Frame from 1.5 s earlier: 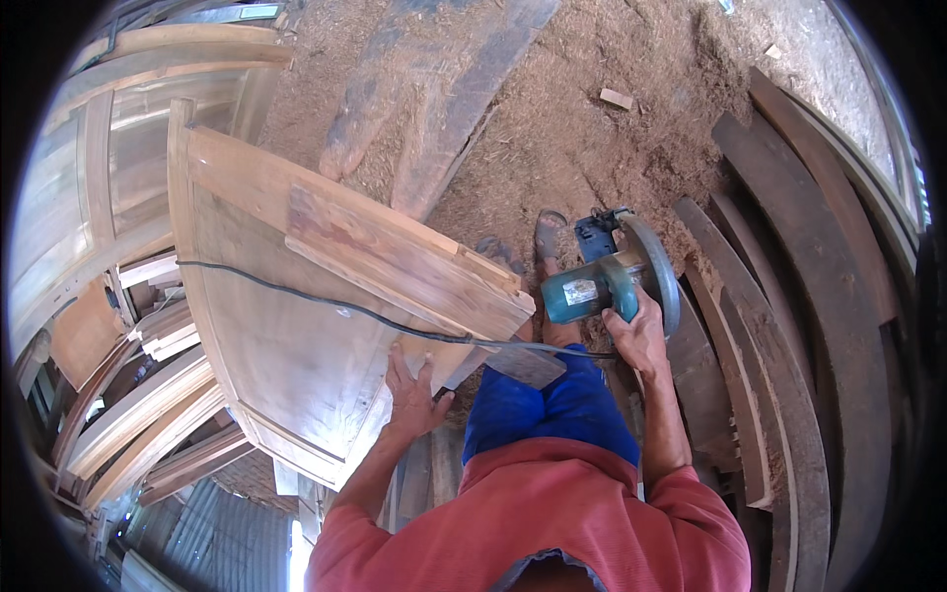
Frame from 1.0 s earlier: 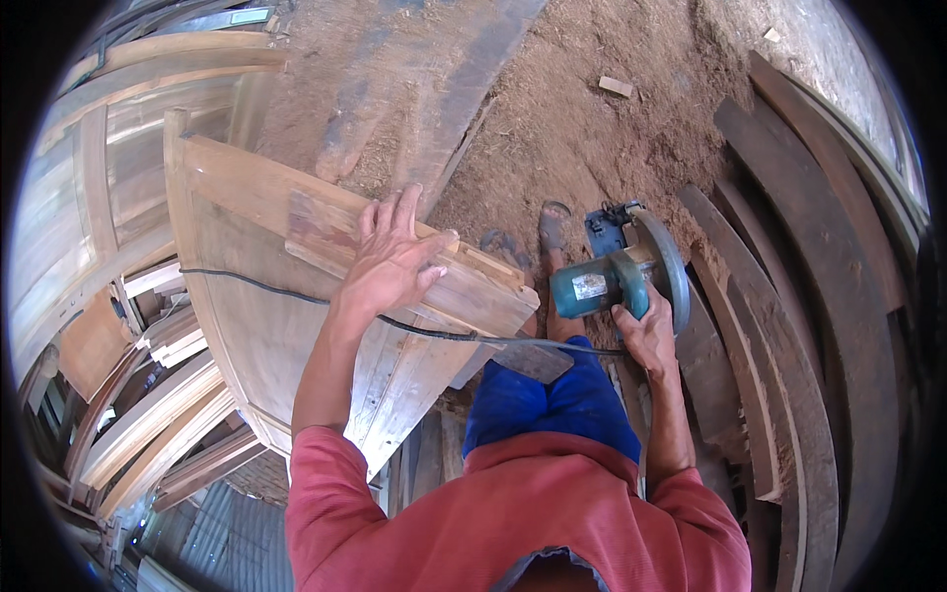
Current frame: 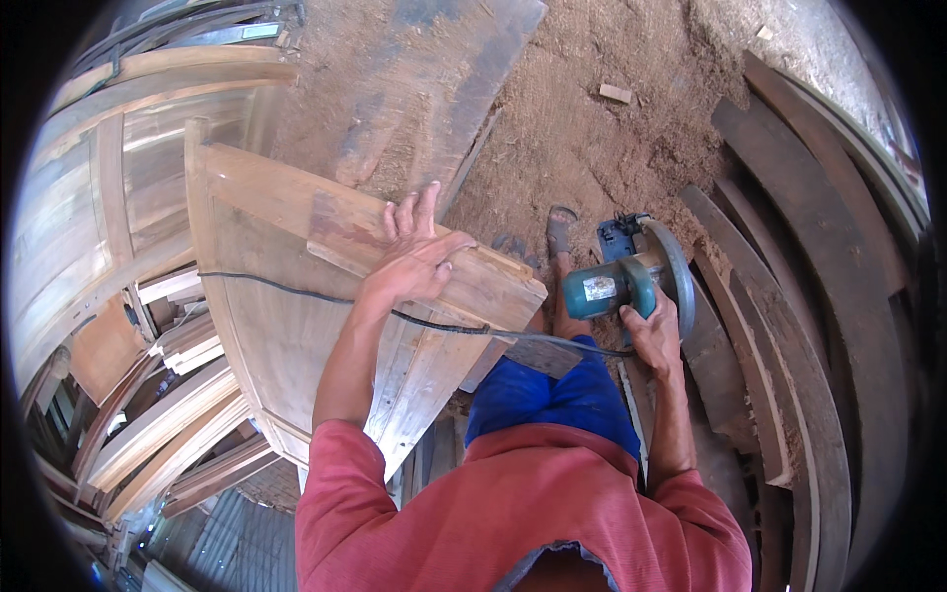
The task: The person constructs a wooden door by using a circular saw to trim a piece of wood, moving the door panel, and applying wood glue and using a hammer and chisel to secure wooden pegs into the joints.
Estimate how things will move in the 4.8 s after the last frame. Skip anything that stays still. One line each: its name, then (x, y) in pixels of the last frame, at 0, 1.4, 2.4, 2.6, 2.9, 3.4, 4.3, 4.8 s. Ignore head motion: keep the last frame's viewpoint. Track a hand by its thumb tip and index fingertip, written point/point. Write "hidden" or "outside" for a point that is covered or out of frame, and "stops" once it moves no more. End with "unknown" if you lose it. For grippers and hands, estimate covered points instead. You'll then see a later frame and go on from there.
teal circular saw: (633, 281) (650, 172) (668, 79) (659, 38) outside outside outside outside
left hand: (444, 268)/(465, 244) (364, 260)/(319, 245) (391, 226)/(331, 234) (389, 227)/(329, 234) (397, 226)/(336, 230) (399, 227)/(337, 235) (494, 127)/(506, 187) (555, 274)/(551, 273)
right hand: (629, 310)/(632, 289) (644, 179)/(644, 168) (665, 56)/(660, 56) (665, 2)/(656, 5) unknown

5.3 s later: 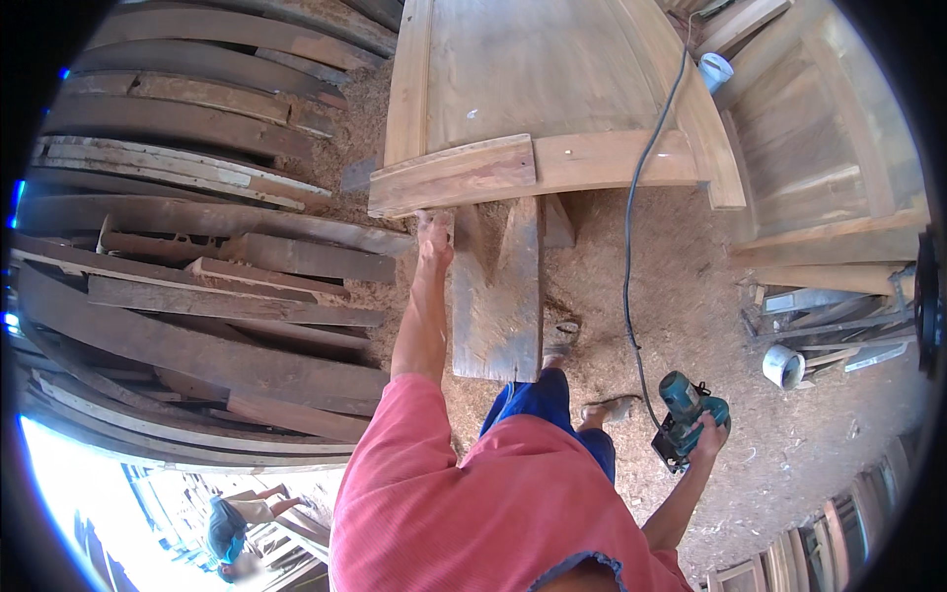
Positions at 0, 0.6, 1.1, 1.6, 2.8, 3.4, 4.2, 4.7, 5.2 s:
teal circular saw: (690, 416) (677, 445) (665, 465) (668, 439) (664, 417) stops
wooden T-shaped saw guide: (453, 176) (453, 176) (453, 176) (453, 176) (453, 176) (447, 173) (645, 317) (684, 341) (685, 373)
left hand: (446, 215)/(430, 204) (422, 272)/(412, 258) (396, 231)/(398, 235) (391, 239)/(390, 241) (367, 199)/(365, 209) (373, 193)/(378, 190) (420, 206)/(388, 201) (408, 230)/(419, 227) (388, 219)/(408, 210)
right hand: (705, 413)/(705, 413) (690, 437)/(692, 440) (674, 446)/(682, 446) (663, 420)/(673, 417) (668, 401)/(666, 403) (651, 283)/(659, 261) (620, 304)/(627, 292) (667, 332)/(672, 322) (674, 367)/(679, 356)

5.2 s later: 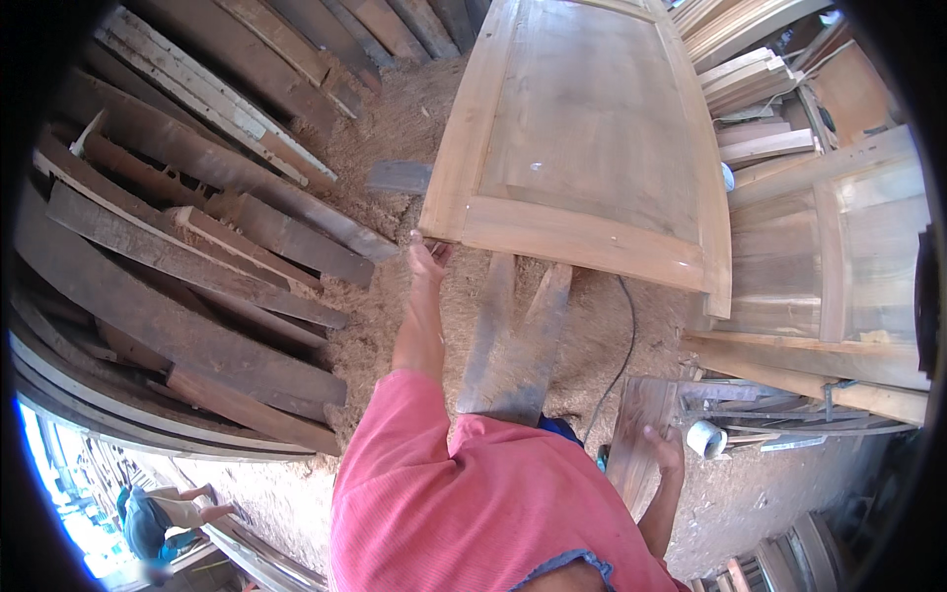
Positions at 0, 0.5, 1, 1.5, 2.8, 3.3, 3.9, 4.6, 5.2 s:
wooden T-shaped saw guide: (644, 437) (643, 471) (635, 472) (636, 467) (755, 285) (757, 251) (744, 265) (704, 258) (704, 271)
left hand: (410, 231)/(430, 228) (418, 229)/(425, 229) (429, 227)/(439, 221) (571, 247)/(556, 217) (704, 258)/(693, 221) (749, 200)/(748, 203) (755, 202)/(748, 195) (702, 209)/(681, 174) (704, 210)/(684, 175)
right hand: (646, 432)/(648, 423) (649, 468)/(649, 463) (646, 469)/(646, 466) (648, 469)/(652, 465) (761, 288)/(763, 287) (777, 260)/(768, 262) (761, 287)/(758, 284) (714, 254)/(707, 248) (719, 277)/(710, 273)

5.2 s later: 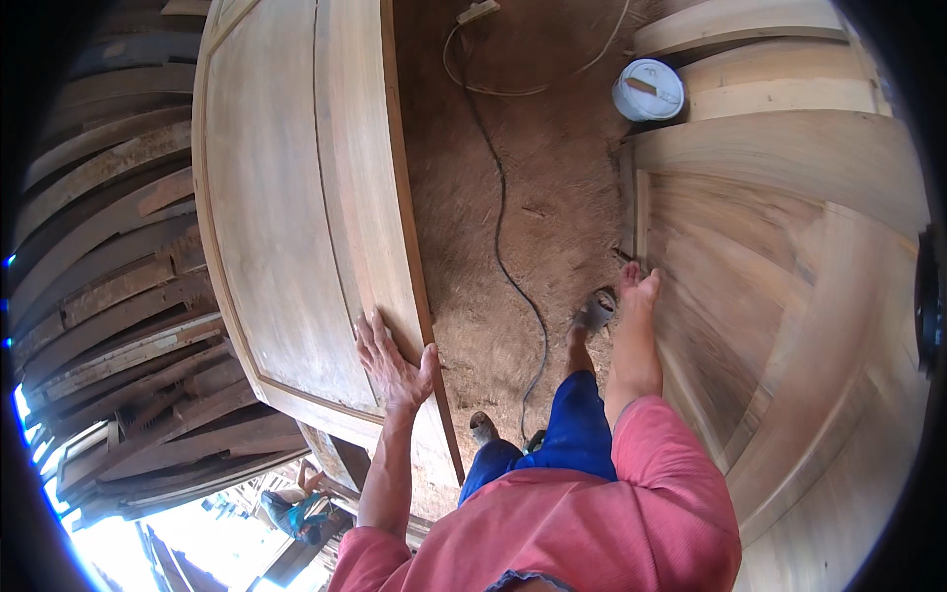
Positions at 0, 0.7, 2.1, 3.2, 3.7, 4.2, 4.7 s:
left hand: (433, 345)/(373, 313) (432, 329)/(372, 302) (460, 335)/(402, 316) (411, 65)/(347, 51) outside outside unknown
right hand: (654, 268)/(639, 262) (660, 288)/(654, 292) (688, 227)/(686, 232) (697, 33)/(699, 44) outside outside outside

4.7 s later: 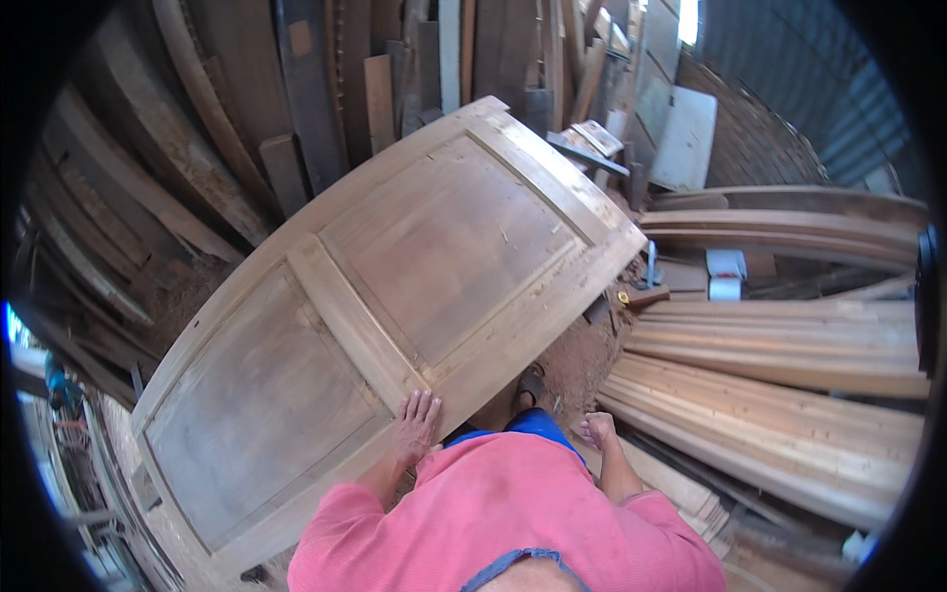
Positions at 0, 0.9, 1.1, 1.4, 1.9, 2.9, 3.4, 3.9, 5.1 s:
right hand: (586, 414)/(582, 418) (586, 297)/(591, 301) (585, 297)/(591, 301) (585, 296)/(591, 301) (579, 301)/(582, 308) (535, 340)/(541, 346) (535, 339)/(538, 346) (525, 350)/(526, 354) (529, 339)/(525, 343)

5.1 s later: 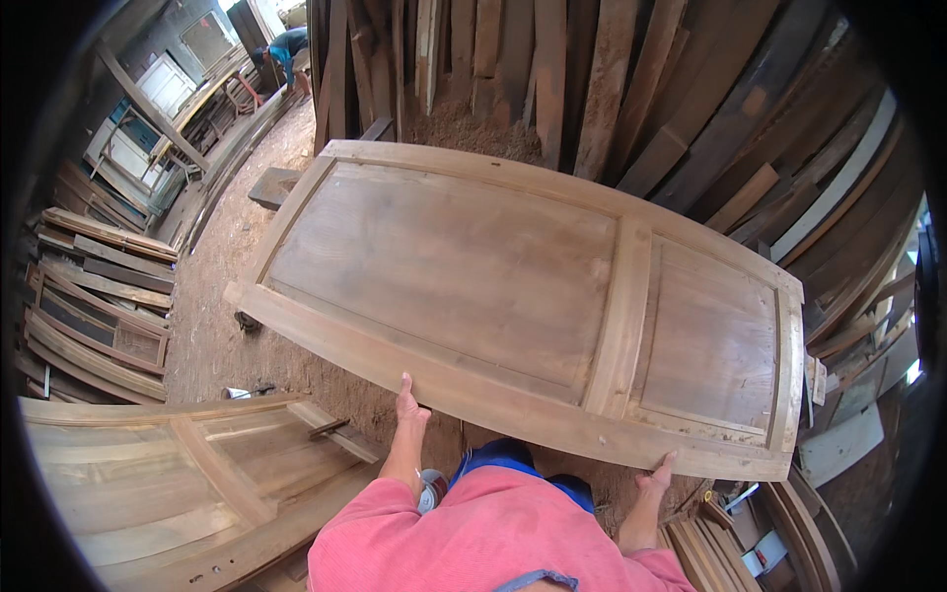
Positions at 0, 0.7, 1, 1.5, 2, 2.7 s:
two-panel wooden door: (540, 303) (540, 303) (540, 303) (540, 303) (540, 303) (612, 204)
left hand: (406, 370)/(413, 369) (388, 384)/(401, 370) (393, 380)/(409, 365) (354, 377)/(367, 362) (274, 347)/(289, 316) (303, 45)/(345, 40)
right hand: (676, 450)/(664, 449) (679, 472)/(667, 464) (700, 477)/(698, 465) (710, 497)/(713, 485) (782, 496)/(774, 487) (915, 326)/(905, 309)

